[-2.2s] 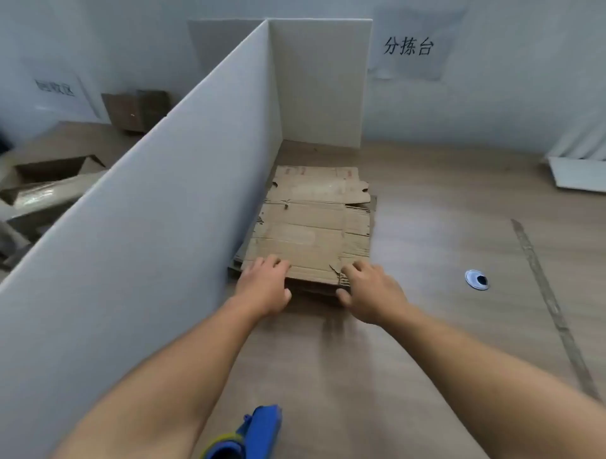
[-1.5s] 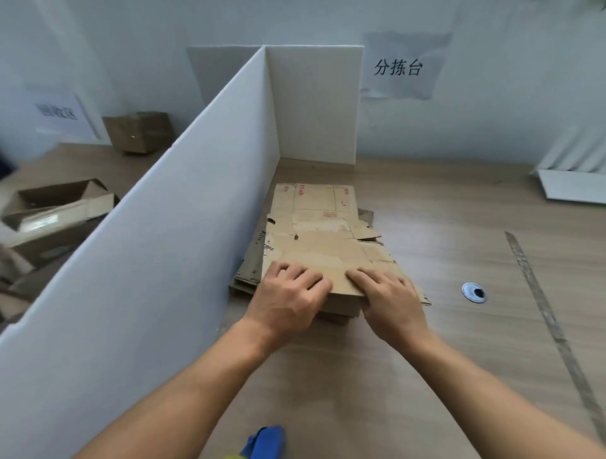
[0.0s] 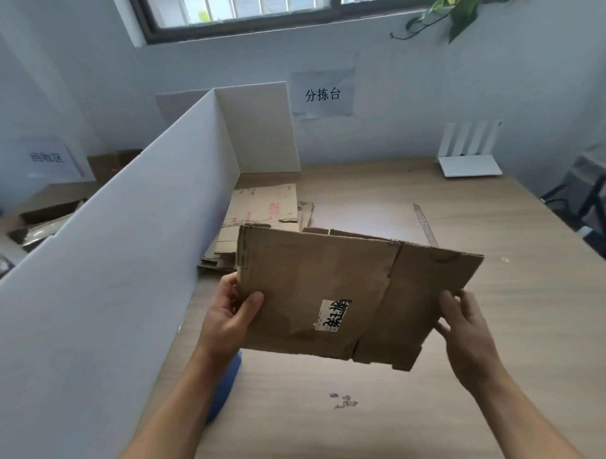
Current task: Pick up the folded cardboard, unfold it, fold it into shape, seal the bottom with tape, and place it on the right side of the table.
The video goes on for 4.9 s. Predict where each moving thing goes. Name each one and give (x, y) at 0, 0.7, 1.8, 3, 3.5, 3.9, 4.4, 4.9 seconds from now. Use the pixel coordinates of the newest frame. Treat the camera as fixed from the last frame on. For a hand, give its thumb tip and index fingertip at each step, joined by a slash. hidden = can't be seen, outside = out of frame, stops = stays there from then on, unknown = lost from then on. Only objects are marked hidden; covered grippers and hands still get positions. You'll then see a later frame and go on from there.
brown cardboard box: (346, 295) (342, 343) (344, 327) (296, 340) (298, 338) (307, 345) (329, 351) (326, 349)
left hand: (264, 296)/(256, 277) (296, 358)/(291, 317) (301, 306)/(296, 291) (261, 344)/(246, 319) (253, 337)/(249, 314) (246, 339)/(247, 314) (292, 339)/(283, 312) (287, 338)/(282, 313)
right hand: (442, 286)/(435, 292) (391, 323)/(392, 301) (377, 297)/(380, 291) (317, 318)/(317, 300) (319, 310)/(319, 292) (369, 348)/(361, 358) (406, 358)/(407, 353) (305, 347)/(309, 324)

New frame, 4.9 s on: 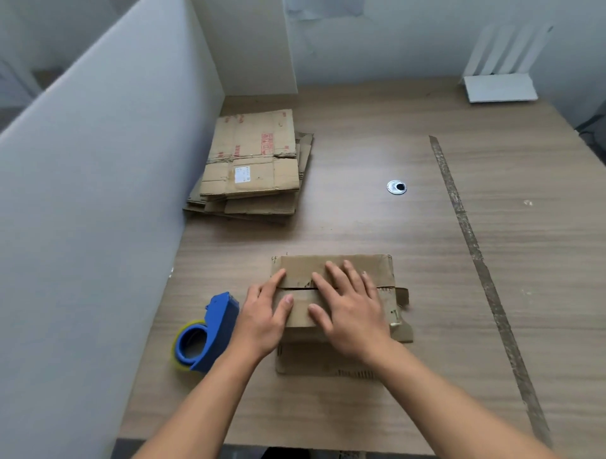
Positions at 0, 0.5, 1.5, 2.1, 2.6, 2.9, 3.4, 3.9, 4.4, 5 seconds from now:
brown cardboard box: (333, 308) (332, 307) (330, 308) (343, 309) (349, 310) (349, 310) (349, 310) (347, 310) (347, 309) (339, 312)
blue tape dispenser with yellow roll: (205, 334) (205, 334) (267, 272) (305, 285) stops
left hand: (290, 295)/(283, 267) (271, 302)/(271, 278) (270, 297)/(283, 248) (295, 315)/(324, 277) (305, 303)/(324, 261) (303, 305)/(327, 263) (304, 305)/(330, 268) (303, 304)/(325, 262) (308, 304)/(328, 261) (305, 285)/(332, 246)
right hand: (310, 306)/(314, 278) (313, 305)/(315, 281) (326, 288)/(331, 250) (338, 281)/(341, 274) (399, 273)/(408, 278) (434, 292)/(437, 292) (416, 303)/(414, 305) (383, 300)/(396, 313) (392, 283)/(385, 286) (389, 275)/(381, 275)

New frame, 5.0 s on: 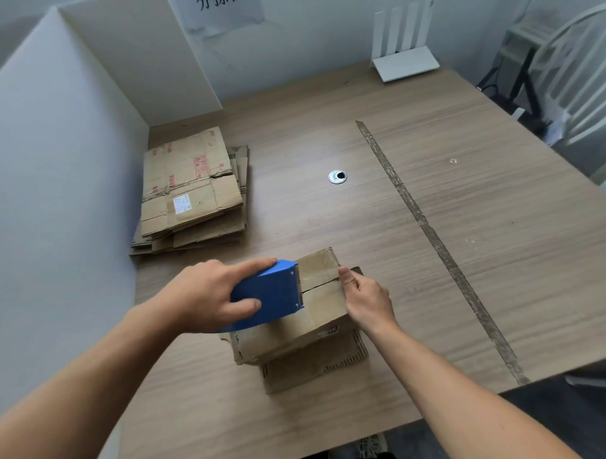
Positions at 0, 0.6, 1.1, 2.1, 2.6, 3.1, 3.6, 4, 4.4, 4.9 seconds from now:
brown cardboard box: (298, 314) (290, 312) (278, 313) (271, 311) (273, 308) (273, 310) (281, 312) (294, 310) (295, 310) (305, 304)
blue tape dispenser with yellow roll: (258, 296) (210, 326) (205, 325) (117, 363) (126, 361) (156, 356) (186, 352) (197, 359) (216, 370) (221, 384)
left hand: (257, 299)/(276, 253) (214, 321)/(236, 287) (212, 320)/(233, 292) (121, 358)/(150, 341) (135, 354)/(159, 340) (164, 349)/(182, 339) (197, 343)/(212, 333) (206, 351)/(223, 337) (224, 361)/(240, 343) (233, 372)/(243, 352)
right hand: (340, 263)/(338, 265) (336, 264)/(343, 257) (291, 313)/(285, 262) (294, 304)/(281, 279) (292, 303)/(283, 279) (294, 303)/(283, 285) (284, 280)/(336, 239) (319, 268)/(333, 237) (298, 268)/(308, 237) (267, 316)/(262, 282)

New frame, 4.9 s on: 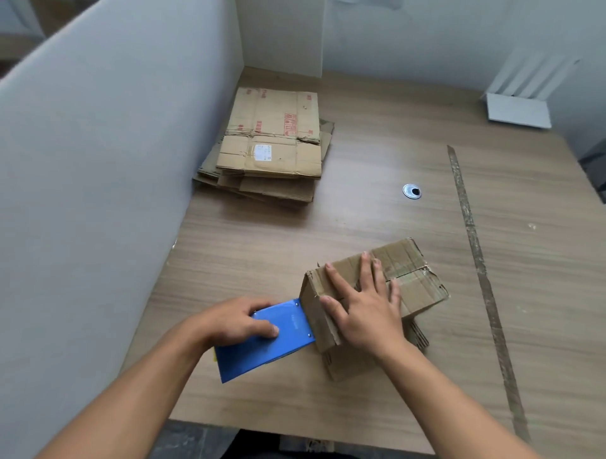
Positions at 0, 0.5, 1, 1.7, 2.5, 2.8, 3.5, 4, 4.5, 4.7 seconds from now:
brown cardboard box: (371, 301) (374, 299) (374, 299) (366, 269) (362, 271) stops
blue tape dispenser with yellow roll: (263, 339) (277, 326) (275, 336) (272, 306) (306, 294) (329, 303) (281, 302) (286, 303) (294, 302) (296, 302)
left hand: (278, 333)/(292, 318) (300, 312)/(293, 309) (298, 319)/(285, 314) (281, 303)/(282, 259) (309, 320)/(324, 273) (323, 336)/(352, 282) (298, 303)/(318, 283) (302, 303)/(310, 293) (311, 303)/(319, 292) (316, 302)/(322, 292)
right hand: (323, 295)/(328, 261) (321, 292)/(326, 259) (315, 313)/(327, 272) (360, 337)/(342, 292) (364, 300)/(361, 250) (372, 295)/(372, 302) (424, 305)/(430, 326) (414, 311)/(431, 330) (404, 310)/(401, 312) (406, 324)/(410, 319)

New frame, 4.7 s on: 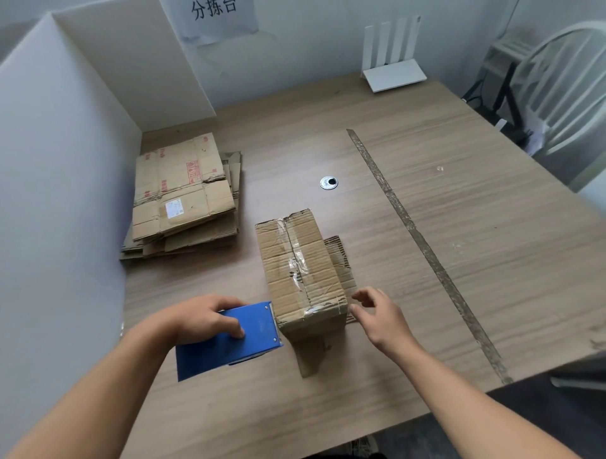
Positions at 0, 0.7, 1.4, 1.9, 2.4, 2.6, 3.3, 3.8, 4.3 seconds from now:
blue tape dispenser with yellow roll: (228, 339) (228, 340) (225, 344) (193, 355) (223, 354) (209, 361) (230, 347) (237, 363) (195, 358)
left hand: (242, 331)/(256, 317) (242, 333)/(255, 315) (245, 338)/(252, 318) (215, 347)/(231, 326) (245, 341)/(249, 336) (231, 345)/(235, 342) (258, 333)/(258, 328) (258, 338)/(252, 328) (224, 356)/(205, 321)
right hand: (350, 308)/(351, 302) (338, 310)/(346, 306) (302, 320)/(285, 302) (301, 310)/(289, 295) (303, 311)/(290, 291) (302, 312)/(289, 292) (302, 312)/(284, 292) (291, 325)/(285, 302) (287, 326)/(283, 302)

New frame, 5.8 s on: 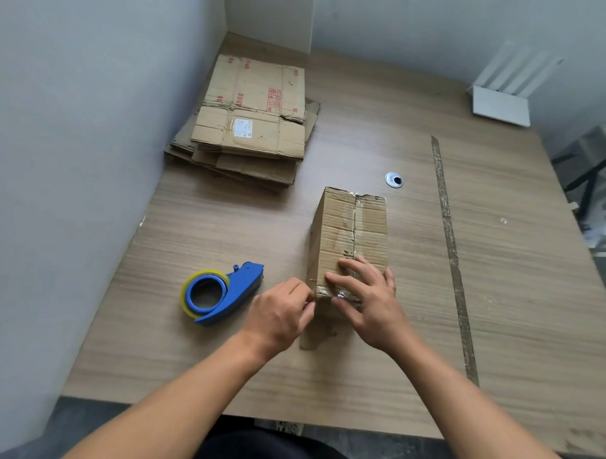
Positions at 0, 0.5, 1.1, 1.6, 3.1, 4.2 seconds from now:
brown cardboard box: (348, 254) (349, 254) (350, 253) (356, 255) (367, 276) (376, 298)
left hand: (313, 301)/(306, 301) (315, 308)/(312, 307) (318, 295)/(317, 282) (331, 297)/(315, 280) (326, 256)/(330, 248) (317, 256)/(327, 244)
right hand: (334, 297)/(325, 276) (333, 297)/(324, 277) (333, 295)/(324, 275) (356, 284)/(394, 259) (401, 243)/(406, 237) (423, 289)/(452, 270)

